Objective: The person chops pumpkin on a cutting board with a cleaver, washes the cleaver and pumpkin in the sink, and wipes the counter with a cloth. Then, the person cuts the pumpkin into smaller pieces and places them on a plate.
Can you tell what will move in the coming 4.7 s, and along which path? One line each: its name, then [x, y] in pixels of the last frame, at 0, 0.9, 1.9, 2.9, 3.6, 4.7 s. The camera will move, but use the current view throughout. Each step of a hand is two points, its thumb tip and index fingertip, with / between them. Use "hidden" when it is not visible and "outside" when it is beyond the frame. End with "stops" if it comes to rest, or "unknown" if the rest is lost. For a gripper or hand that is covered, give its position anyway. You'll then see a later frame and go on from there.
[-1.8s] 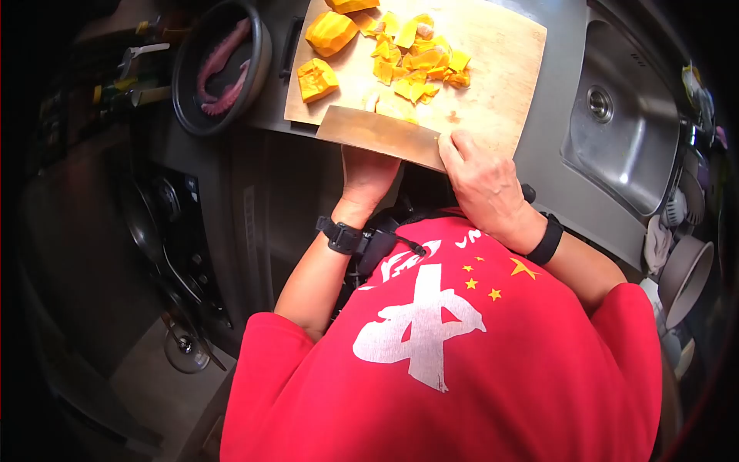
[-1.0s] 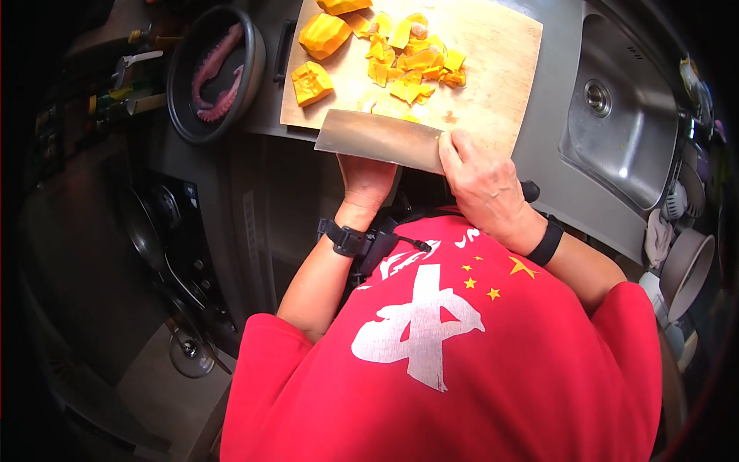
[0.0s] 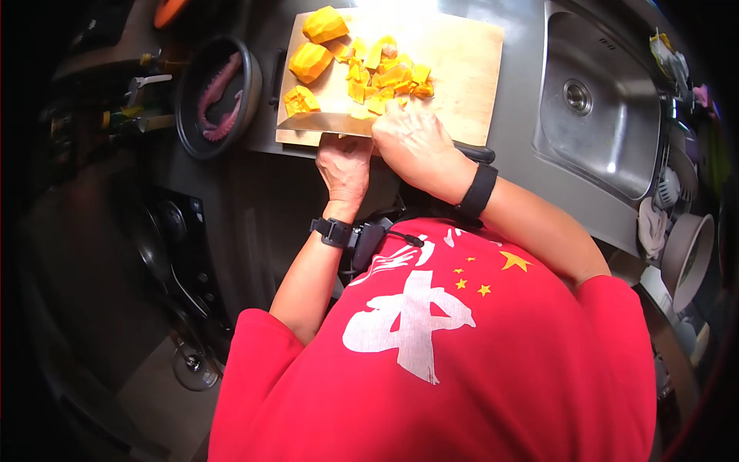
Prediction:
steel cleaver with black handle: [341, 124] [345, 113] [390, 139] [387, 126] [402, 96] [385, 118]
rounded pumpkin chunk: hidden [352, 129] [369, 142] [368, 133] [376, 133] [371, 128]
left hand: [366, 132]/[353, 122] [370, 125]/[357, 121] [376, 134]/[369, 118] [382, 125]/[370, 119] [383, 139]/[368, 119] [385, 122]/[373, 117]
right hand: [386, 138]/[390, 135] [379, 122]/[386, 119] [445, 170]/[448, 165] [439, 153]/[442, 150] [449, 136]/[455, 135] [414, 139]/[418, 140]

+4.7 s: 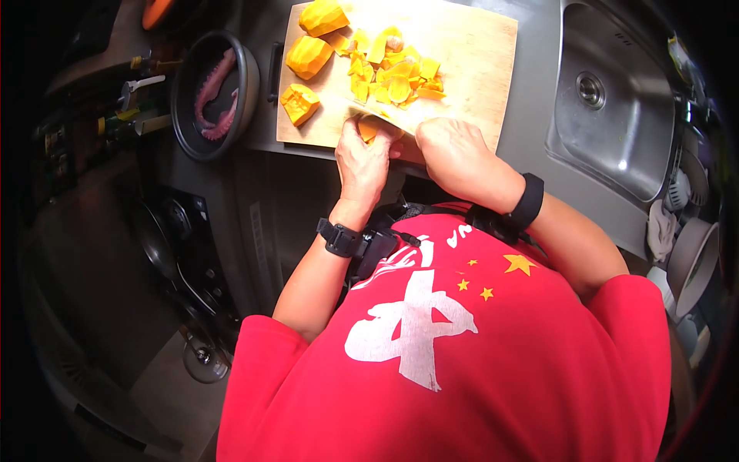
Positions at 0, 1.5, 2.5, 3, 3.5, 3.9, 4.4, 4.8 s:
steel cleaver with black handle: [390, 119] [377, 144] [349, 129] [335, 121] [335, 103] [379, 80] [369, 141] [381, 108]
rounded pumpkin chunk: [376, 128] [368, 150] hidden hidden [359, 121] [367, 127] [370, 130] [372, 133]
left hand: [391, 122]/[378, 116] [383, 140]/[374, 136] [383, 135]/[376, 125] [374, 133]/[372, 136] [366, 125]/[361, 134] [371, 134]/[366, 133] [377, 134]/[371, 140] [373, 136]/[367, 132]
right hand: [423, 143]/[427, 143] [440, 169]/[443, 164] [408, 148]/[410, 140] [385, 141]/[388, 136] [387, 146]/[388, 125] [435, 118]/[435, 121] [432, 154]/[433, 146] [438, 138]/[438, 137]

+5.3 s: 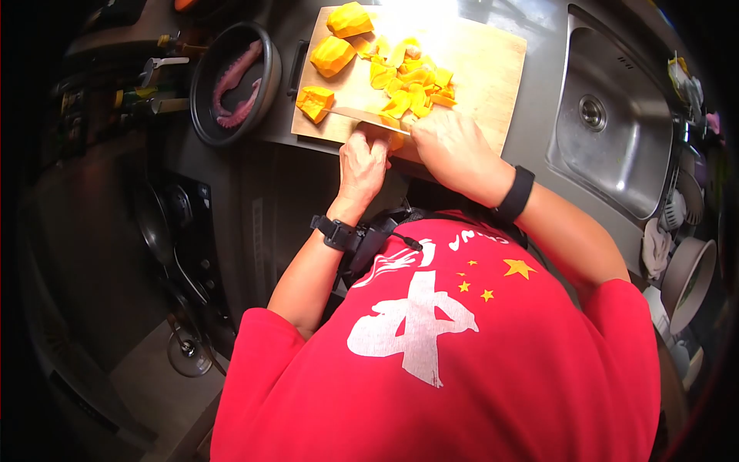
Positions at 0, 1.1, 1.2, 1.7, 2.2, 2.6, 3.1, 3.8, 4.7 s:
steel cleaver with black handle: [375, 120] [392, 130] [386, 128] [442, 91] [461, 70] [429, 36] [430, 40] [473, 57] [432, 103]
rounded pumpkin chunk: [388, 139] hidden hidden [368, 129] [309, 86] [331, 87] [335, 92] stops
left hand: [386, 133]/[382, 134] [389, 134]/[390, 132] [387, 132]/[389, 129] [364, 137]/[360, 117] [301, 98]/[295, 79] [337, 94]/[328, 75] [401, 59]/[365, 38] [434, 108]/[377, 52] [438, 93]/[405, 59]
right hand: [418, 141]/[424, 138] [443, 157]/[444, 156] [433, 151]/[435, 150] [462, 129]/[464, 127] [485, 114]/[486, 109] [483, 50]/[484, 53] [483, 70]/[486, 72] [498, 83]/[497, 81] [427, 140]/[424, 144]

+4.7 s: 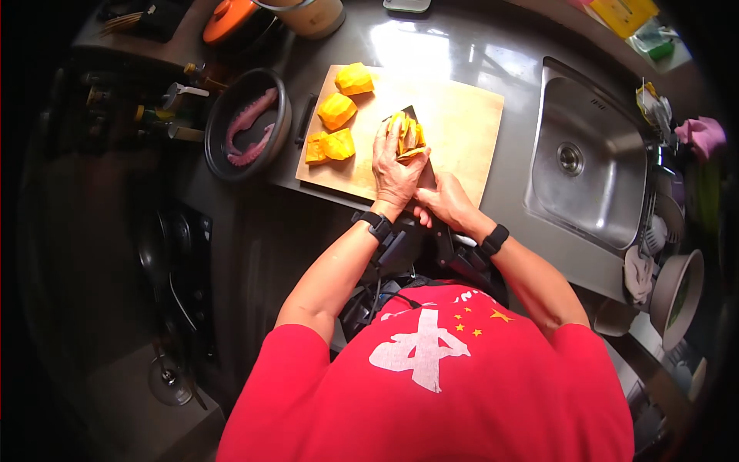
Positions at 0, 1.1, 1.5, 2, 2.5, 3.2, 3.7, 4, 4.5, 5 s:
steel cleaver with black handle: [420, 156] [609, 372] [620, 364] [622, 348] [594, 280] [450, 184] [494, 189] [450, 186] [474, 179] [484, 180]
pile of pumpkin peels: [405, 135] [636, 375] [635, 368] [633, 358] [629, 346] hidden hidden hidden hidden hidden
left hand: [426, 147]/[399, 117] [620, 370]/[635, 352] [636, 334]/[634, 319] [631, 336]/[637, 328] [498, 226]/[487, 200] [412, 204]/[407, 170] [413, 205]/[406, 160] [415, 206]/[407, 158] [429, 194]/[413, 151] [438, 189]/[414, 149]
right hand: [415, 188]/[413, 192] [603, 370]/[603, 366] [614, 368]/[612, 366] [613, 361]/[611, 358] [589, 307]/[583, 298] [462, 208]/[464, 211] [498, 214]/[496, 216] [463, 206]/[465, 212] [486, 201]/[487, 206] [499, 199]/[500, 203]

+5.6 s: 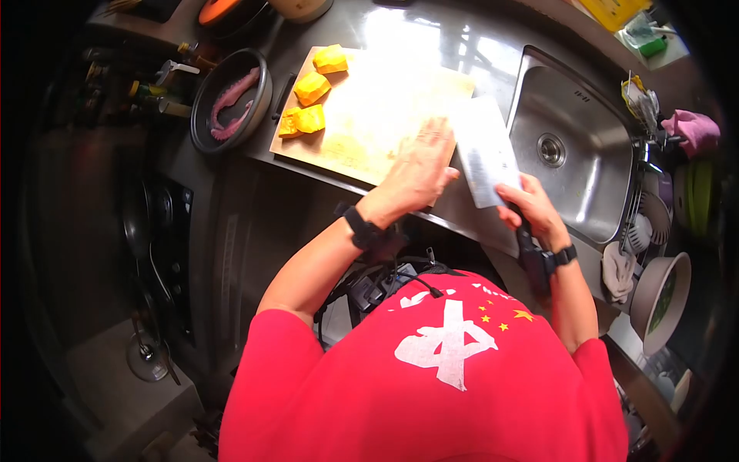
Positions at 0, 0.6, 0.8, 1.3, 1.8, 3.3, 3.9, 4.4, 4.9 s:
steel cleaver with black handle: [487, 158] [564, 172] [589, 173] [624, 174] [622, 153] [615, 139] [620, 155] [603, 162] [527, 97]
left hand: [452, 170]/[451, 123] [448, 175]/[441, 146] [511, 167]/[524, 133] [605, 181]/[600, 180] [632, 171]/[620, 189] [599, 149]/[606, 141] [607, 144]/[622, 134] [595, 160]/[591, 151] [507, 108]/[498, 94]
right hand: [499, 183]/[496, 187] [563, 193]/[561, 197] [587, 192]/[585, 193] [613, 196]/[610, 190] [620, 198]/[620, 196] [647, 173]/[644, 171] [655, 173]/[658, 171] [655, 171]/[657, 169] [634, 165]/[634, 162]

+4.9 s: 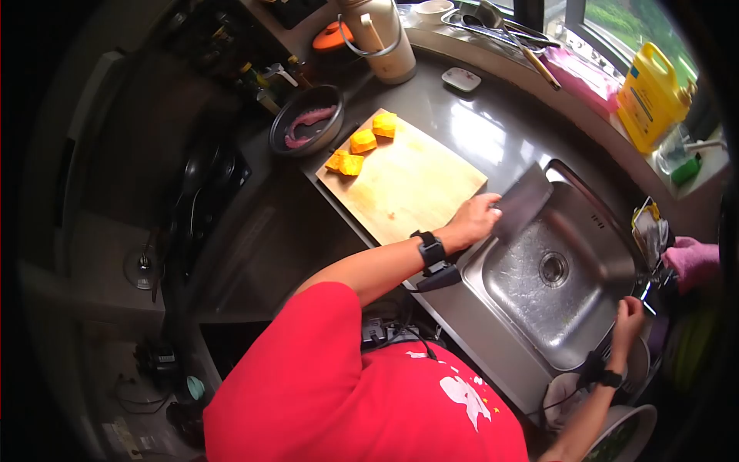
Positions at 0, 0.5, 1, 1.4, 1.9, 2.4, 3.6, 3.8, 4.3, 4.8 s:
steel cleaver with black handle: [520, 204] [423, 177] [417, 187] stops
rounded pumpkin chunk: [351, 164] [351, 164] [355, 164] [364, 166] [366, 176] [364, 179] [394, 178] [438, 210] [525, 265] [540, 285]
angular hollowed pumpkin chunk: [336, 162] [336, 162] [337, 159] [349, 157] [358, 162] [359, 166] [397, 161] [447, 191] [521, 250] [536, 269]
peeled pumpkin chunk: [363, 141] [363, 141] [363, 141] [361, 143] [372, 154] [358, 153] [430, 223] [444, 270] [518, 326] [529, 319]
peeled pumpkin chunk: [385, 125] [385, 125] [385, 125] [387, 121] [399, 136] hidden [445, 196] [463, 240] [523, 305] [530, 300]
left hand: [496, 209]/[496, 195] [410, 185]/[410, 181] [347, 168]/[336, 149] [347, 164]/[342, 150] [347, 174]/[339, 147] [346, 179]/[341, 153] [385, 167]/[402, 167] [448, 204]/[461, 206] [542, 272]/[547, 282] [555, 290]/[562, 297]
right hand: [624, 300]/[627, 297] [495, 242]/[498, 237] [389, 150]/[382, 131] [365, 158]/[352, 127] [380, 166]/[373, 138] [353, 148]/[349, 135] [426, 230]/[449, 209] [457, 271]/[470, 255] [548, 343]/[560, 328] [585, 324]/[597, 317]

